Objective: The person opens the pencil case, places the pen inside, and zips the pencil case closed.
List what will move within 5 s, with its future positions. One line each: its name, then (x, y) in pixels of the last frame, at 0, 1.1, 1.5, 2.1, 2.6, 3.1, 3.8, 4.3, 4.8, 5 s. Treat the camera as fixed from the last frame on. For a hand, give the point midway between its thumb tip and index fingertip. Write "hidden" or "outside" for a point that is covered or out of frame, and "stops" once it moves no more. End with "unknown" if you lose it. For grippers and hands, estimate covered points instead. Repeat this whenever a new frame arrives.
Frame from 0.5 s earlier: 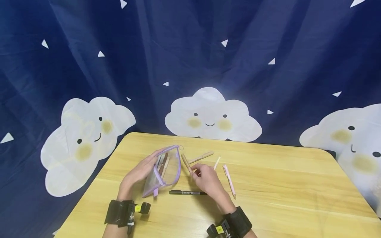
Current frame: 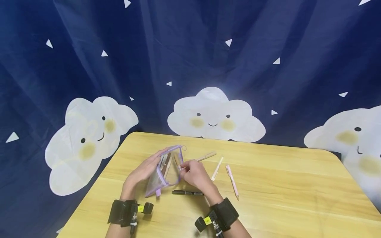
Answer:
light pink click pen: (232, 182) (232, 182) (232, 182) (236, 179) (233, 174) (216, 173) (181, 166) (172, 166) stops
right hand: (181, 170) (218, 163) (232, 171) (234, 181) (228, 173) (210, 171) (180, 168) (174, 163) (190, 185) (192, 194)

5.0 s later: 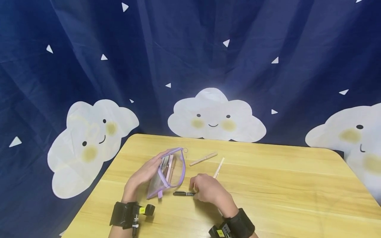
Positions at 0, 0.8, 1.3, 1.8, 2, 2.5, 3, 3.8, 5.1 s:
black marker pen: (190, 194) (195, 191) (201, 179) (189, 170) (182, 169) (167, 167) (165, 167) hidden (165, 167)
white pen: (219, 168) (219, 168) (219, 168) (219, 168) (219, 168) (219, 168) (219, 168) (218, 172) (212, 172)
right hand: (192, 195) (201, 194) (204, 183) (189, 173) (181, 170) (169, 166) (193, 165) (218, 175) (207, 168)

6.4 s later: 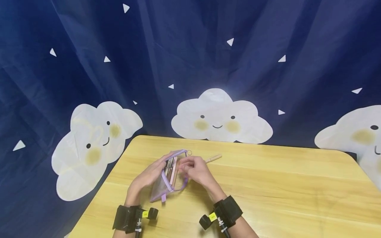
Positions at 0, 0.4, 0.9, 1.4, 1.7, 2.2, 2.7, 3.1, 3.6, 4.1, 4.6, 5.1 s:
beige-pink slim pen: (211, 160) (211, 160) (208, 163) (212, 161) (206, 166) (186, 173) (173, 171) hidden hidden hidden hidden hidden
right hand: (181, 165) (205, 158) (211, 164) (215, 164) (209, 171) (186, 175) (175, 169) (191, 161) (193, 155) unknown

